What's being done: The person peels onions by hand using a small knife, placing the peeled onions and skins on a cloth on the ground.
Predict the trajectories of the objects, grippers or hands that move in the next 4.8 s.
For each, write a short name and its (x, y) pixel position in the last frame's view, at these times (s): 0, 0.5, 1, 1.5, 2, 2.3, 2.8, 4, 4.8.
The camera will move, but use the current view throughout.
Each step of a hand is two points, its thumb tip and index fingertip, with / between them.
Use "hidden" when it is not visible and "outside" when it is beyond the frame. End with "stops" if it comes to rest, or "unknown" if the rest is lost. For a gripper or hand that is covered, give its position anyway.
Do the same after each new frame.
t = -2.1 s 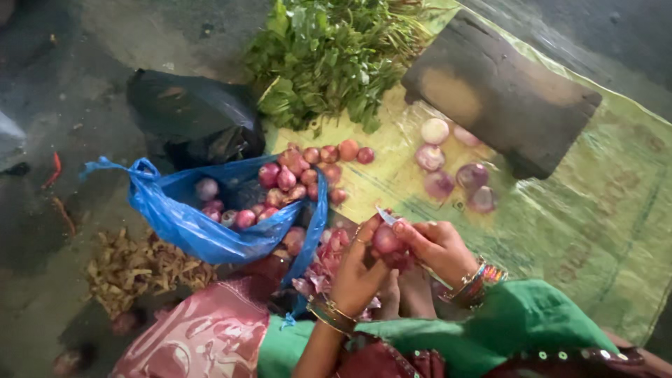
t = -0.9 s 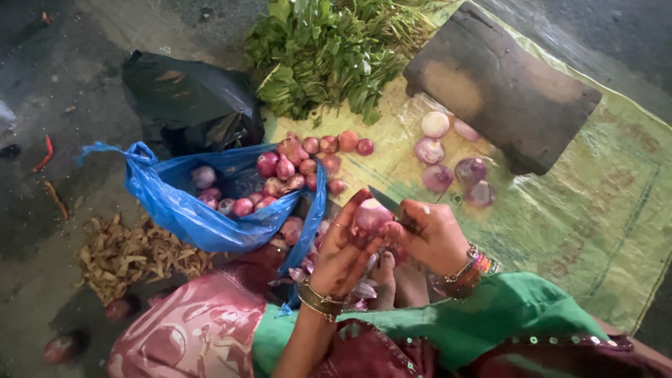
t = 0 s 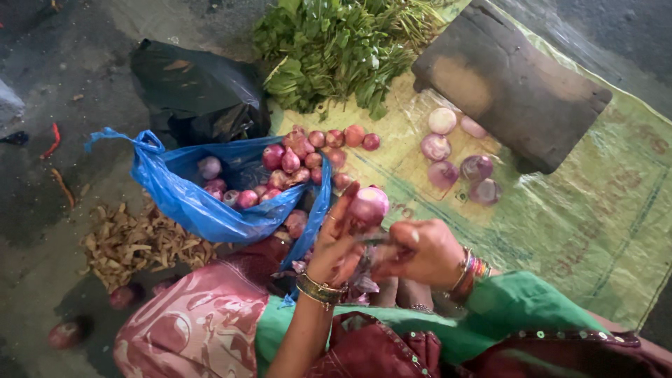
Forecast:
small knife with orange handle: (386, 240) (406, 209) (390, 242) (394, 220) (378, 245) (375, 255) (388, 236) (392, 234) (375, 266)
red onion: (369, 206) (380, 214) (379, 220) (371, 211) (370, 211) (357, 205) (374, 214) (364, 222) (365, 217)
left hand: (362, 233)/(354, 187) (379, 235)/(374, 197) (373, 239)/(370, 198) (347, 217)/(366, 197) (349, 214)/(367, 202) (340, 215)/(345, 190) (352, 211)/(372, 202) (342, 201)/(370, 202) (340, 204)/(366, 203)
right hand: (378, 273)/(405, 251) (390, 228)/(399, 222) (381, 256)/(403, 242) (384, 231)/(395, 232) (372, 258)/(374, 246) (366, 274)/(384, 260) (375, 252)/(400, 243) (379, 248)/(404, 241) (366, 280)/(387, 270)

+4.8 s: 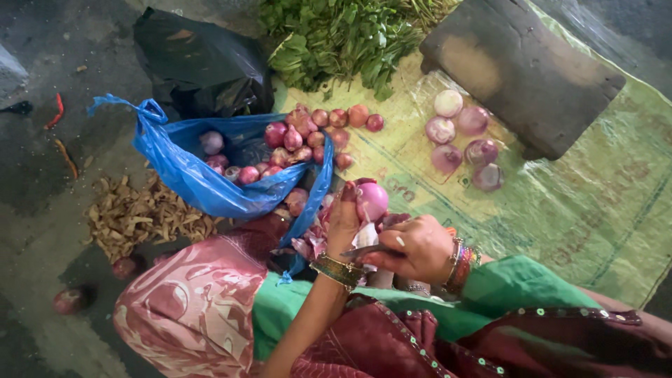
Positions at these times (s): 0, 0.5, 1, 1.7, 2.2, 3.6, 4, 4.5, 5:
small knife with orange handle: (378, 249) (366, 293) (403, 200) (384, 240) (405, 201) (374, 276) (398, 202) (385, 229) (400, 200)
red onion: (370, 201) (298, 161) (372, 201) (374, 205) (370, 203) (353, 190) (364, 204) (367, 199) (374, 204)
left hand: (344, 187)/(371, 187) (276, 169)/(304, 157) (358, 205)/(366, 173) (347, 195)/(362, 181) (357, 205)/(365, 176) (323, 181)/(372, 177) (332, 193)/(368, 179) (349, 201)/(382, 199) (350, 201)/(371, 181)
right hand: (369, 262)/(390, 254) (376, 300)/(382, 288) (385, 217)/(401, 205) (373, 254)/(401, 244) (395, 208)/(407, 218) (378, 288)/(390, 269) (386, 217)/(405, 214) (375, 243)/(401, 237) (383, 221)/(403, 215)

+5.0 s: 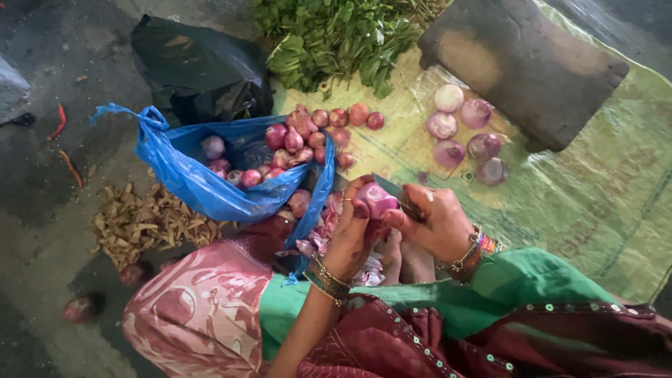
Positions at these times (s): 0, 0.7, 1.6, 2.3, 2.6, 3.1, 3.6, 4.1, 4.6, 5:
small knife with orange handle: (403, 196) (394, 220) (401, 201) (390, 254) (383, 268) (389, 263) (393, 259) (389, 266) (388, 241) (411, 191)
red onion: (377, 202) (379, 191) (381, 200) (377, 187) (342, 177) (389, 162) (424, 152) stops
red onion: (276, 136) (276, 136) (276, 136) (276, 136) (276, 136) (276, 136) (276, 136) (273, 142) (270, 147) (300, 139)
left hand: (352, 199)/(373, 178) (370, 209)/(367, 167) (396, 201)/(376, 179) (355, 186)/(365, 165) (334, 178)/(336, 169) (422, 163)/(407, 135) (349, 116)/(343, 115) (292, 132)/(295, 128) (280, 154)/(269, 130) (292, 147)/(293, 122)
right hand: (386, 218)/(407, 212) (388, 247)/(402, 232) (396, 224)/(411, 212) (387, 264)/(403, 248) (384, 286)/(401, 262) (388, 276)/(414, 270) (399, 270)/(393, 241) (394, 273)/(383, 255) (391, 244)/(389, 230) (410, 194)/(403, 187)

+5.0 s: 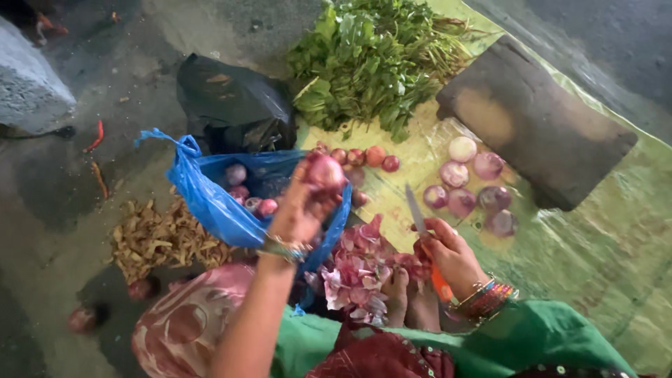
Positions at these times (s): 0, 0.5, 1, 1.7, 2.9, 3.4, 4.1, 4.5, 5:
small knife with orange handle: (423, 231) (425, 226) (423, 233) (418, 237) (402, 256) (419, 231) (416, 225) (410, 241) (403, 245)
red onion: (323, 173) (404, 239) (407, 245) (404, 228) (391, 219) (398, 232) (391, 228) (396, 226) (397, 224)
left hand: (315, 180)/(317, 157) (412, 251)/(413, 221) (416, 256)/(417, 225) (417, 238)/(397, 204) (372, 230)/(370, 193) (384, 242)/(388, 213) (382, 236)/(380, 201) (389, 240)/(381, 204) (385, 245)/(380, 201)
right hand: (422, 234)/(415, 226) (404, 268)/(435, 235) (404, 272)/(431, 238) (415, 253)/(426, 246) (393, 267)/(421, 267) (413, 241)/(426, 244) (406, 245)/(415, 240) (400, 252)/(419, 252) (395, 260)/(416, 256)

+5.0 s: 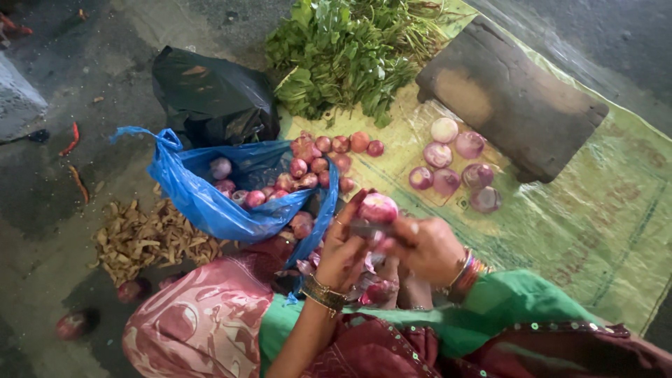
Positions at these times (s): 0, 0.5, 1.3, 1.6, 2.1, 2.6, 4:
small knife with orange handle: (386, 232) (399, 223) (393, 237) (389, 246) (384, 236) (402, 215) (400, 221)
red onion: (377, 211) (377, 215) (380, 223) (380, 227) (368, 215) (381, 224) (380, 224)
left hand: (368, 234)/(362, 190) (373, 233)/(365, 194) (368, 241)/(366, 203) (369, 241)/(365, 205) (365, 235)/(354, 194) (369, 238)/(367, 200) (367, 235)/(364, 205)
right hand: (379, 248)/(400, 242) (389, 234)/(408, 232) (388, 251)/(406, 237) (384, 260)/(402, 244) (382, 255)/(406, 249) (390, 234)/(413, 231) (387, 233)/(406, 235)

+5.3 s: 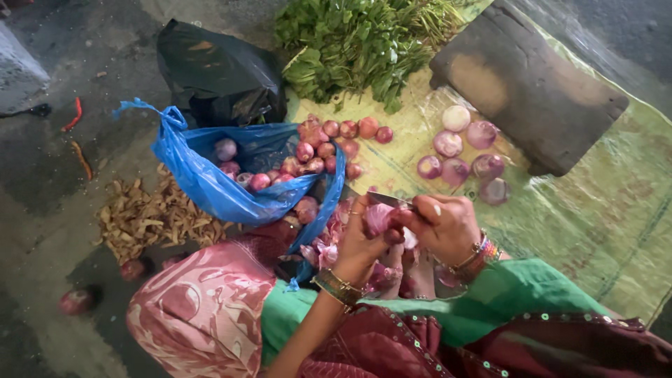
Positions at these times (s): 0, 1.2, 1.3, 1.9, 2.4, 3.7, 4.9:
small knife with orange handle: (411, 206) (402, 216) (400, 214) (401, 220) (400, 213) (394, 262) (398, 290)
red onion: (381, 220) (360, 208) (357, 210) (382, 236) (382, 215) (391, 158) (482, 145)
pile of pink onion skins: (334, 247) (334, 247) (334, 247) (334, 247) (334, 247) (334, 247) (367, 265)
left hand: (396, 232)/(378, 193) (362, 204)/(361, 188) (364, 207)/(359, 189) (392, 243)/(389, 216) (402, 212)/(385, 195) (401, 160)/(388, 139) (351, 277)/(357, 258)
right hand: (397, 216)/(417, 220) (393, 238)/(392, 222) (391, 236)/(389, 223) (389, 261)/(405, 225) (394, 243)/(401, 224) (410, 287)/(412, 272) (408, 295)/(412, 287)

